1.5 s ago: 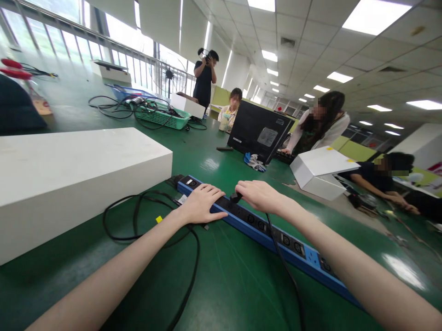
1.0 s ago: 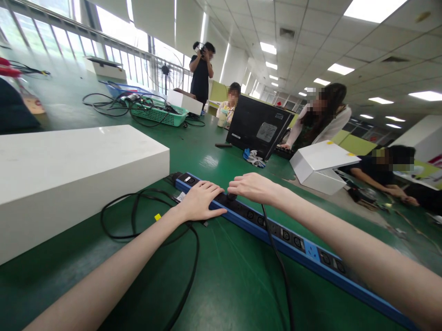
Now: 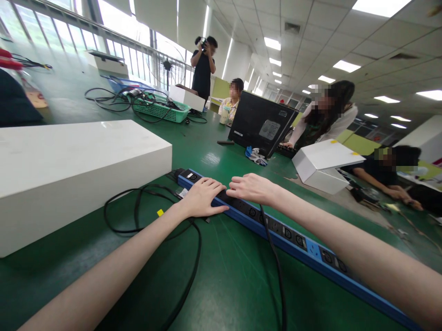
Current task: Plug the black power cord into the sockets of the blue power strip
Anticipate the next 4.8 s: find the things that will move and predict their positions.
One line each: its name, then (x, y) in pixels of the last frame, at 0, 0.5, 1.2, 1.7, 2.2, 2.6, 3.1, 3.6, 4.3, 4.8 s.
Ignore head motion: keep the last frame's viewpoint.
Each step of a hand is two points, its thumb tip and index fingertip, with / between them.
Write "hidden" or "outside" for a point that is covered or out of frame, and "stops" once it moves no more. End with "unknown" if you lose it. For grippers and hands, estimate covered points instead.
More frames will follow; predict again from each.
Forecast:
black power cord with plug: (273, 248) (273, 249) (274, 250) (275, 249) (276, 249) (277, 250) (276, 252) (308, 261) (289, 256) (286, 257)
right hand: (236, 195)/(236, 194) (234, 196)/(236, 196) (235, 197)/(239, 198) (236, 198)/(239, 198) (237, 195)/(239, 195) (238, 195)/(239, 194) (262, 184)/(259, 185) (315, 187)/(310, 182) (250, 202)/(248, 201) (250, 202)/(250, 202)

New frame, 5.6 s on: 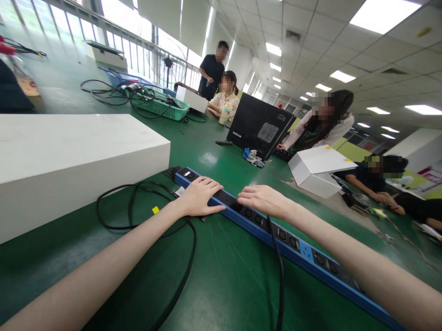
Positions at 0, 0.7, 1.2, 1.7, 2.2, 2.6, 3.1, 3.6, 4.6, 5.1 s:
black power cord with plug: (278, 254) (282, 260) (282, 264) (282, 265) (283, 266) (272, 254) (263, 249) (363, 316) (272, 295) (268, 294)
left hand: (225, 208)/(225, 190) (225, 208)/(226, 190) (226, 208)/(227, 190) (226, 208)/(227, 191) (227, 208)/(228, 191) (227, 208)/(229, 191) (241, 205)/(246, 193) outside (255, 228)/(260, 208) (255, 228)/(259, 208)
right hand: (243, 205)/(244, 205) (242, 206)/(244, 206) (243, 206)/(244, 206) (245, 204)/(246, 204) (248, 202)/(245, 202) (267, 184)/(263, 179) (344, 223)/(346, 216) (327, 225)/(319, 215) (276, 224)/(278, 224) (278, 224)/(277, 223)

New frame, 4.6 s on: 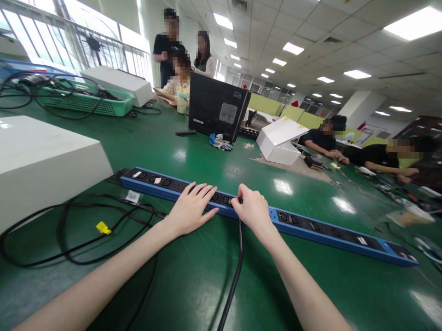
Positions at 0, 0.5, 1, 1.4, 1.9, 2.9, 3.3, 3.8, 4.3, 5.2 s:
black power cord with plug: (240, 263) (236, 263) (239, 261) (239, 261) (239, 261) (237, 274) (238, 273) (272, 267) (308, 264) (300, 278)
left hand: (218, 209)/(220, 189) (218, 209)/(220, 189) (218, 209)/(220, 189) (218, 209)/(221, 189) (220, 210)/(223, 189) (236, 209)/(238, 202) (238, 213)/(244, 202) (248, 220)/(247, 196) (258, 223)/(252, 196) (270, 223)/(267, 200)
right hand: (238, 199)/(241, 199) (239, 199)/(240, 198) (239, 199)/(239, 199) (239, 198)/(241, 199) (241, 200)/(243, 200) (243, 201)/(244, 197) (245, 199)/(245, 195) (280, 190)/(275, 189) (324, 197)/(320, 199) (290, 209)/(291, 209)

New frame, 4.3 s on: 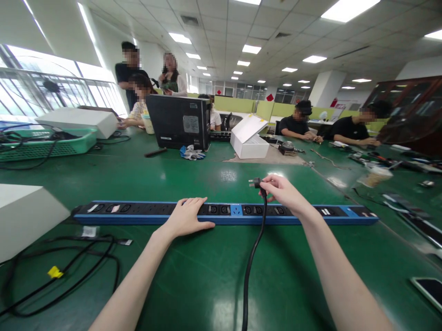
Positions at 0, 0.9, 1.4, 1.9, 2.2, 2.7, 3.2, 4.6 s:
black power cord with plug: (253, 250) (253, 264) (244, 266) (238, 270) (238, 269) (237, 271) (239, 264) (242, 259)
left hand: (214, 223)/(210, 199) (227, 220)/(223, 199) (226, 221)/(222, 199) (226, 221)/(222, 199) (226, 221)/(222, 199) stops
right hand: (261, 183)/(262, 186) (242, 202)/(244, 202) (237, 204)/(239, 205) stops

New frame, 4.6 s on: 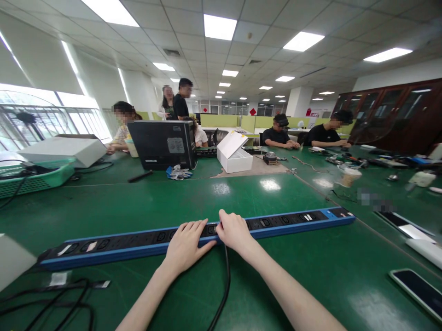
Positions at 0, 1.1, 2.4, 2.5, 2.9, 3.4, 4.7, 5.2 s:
black power cord with plug: (228, 280) (227, 284) (280, 270) (278, 271) (278, 276) (266, 284) stops
left hand: (214, 241)/(210, 220) (214, 240)/(210, 219) (242, 238)/(236, 215) (252, 236)/(246, 214) stops
right hand: (222, 224)/(222, 221) (222, 224)/(222, 221) (275, 204)/(276, 205) (274, 205)/(274, 206) (267, 211)/(268, 213) (258, 217)/(259, 216) stops

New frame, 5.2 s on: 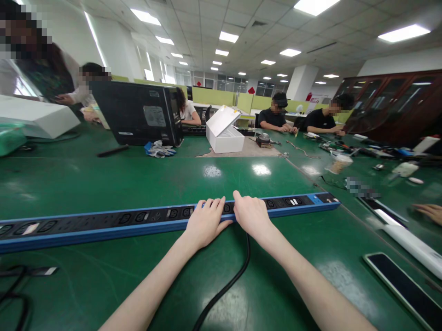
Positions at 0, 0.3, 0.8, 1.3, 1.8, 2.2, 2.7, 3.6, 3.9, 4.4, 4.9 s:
black power cord with plug: (239, 274) (241, 272) (240, 274) (241, 273) (242, 271) (263, 251) (251, 252) (198, 237) (217, 237) (209, 240) (213, 238)
left hand: (232, 221)/(228, 199) (232, 220)/(228, 199) (232, 221)/(229, 199) (232, 220)/(229, 199) (232, 220)/(229, 199) (232, 219)/(228, 199) (238, 216)/(236, 200) (238, 203)/(240, 204) (236, 192)/(239, 196) (218, 201)/(220, 203) (217, 202)/(218, 207)
right hand: (240, 203)/(238, 201) (239, 203)/(238, 201) (239, 203)/(238, 201) (239, 203)/(239, 201) (241, 198)/(242, 197) (279, 180)/(277, 178) (272, 183)/(268, 178) (272, 179)/(268, 174) (287, 174)/(289, 176) (261, 193)/(263, 193) (260, 191)/(263, 192)

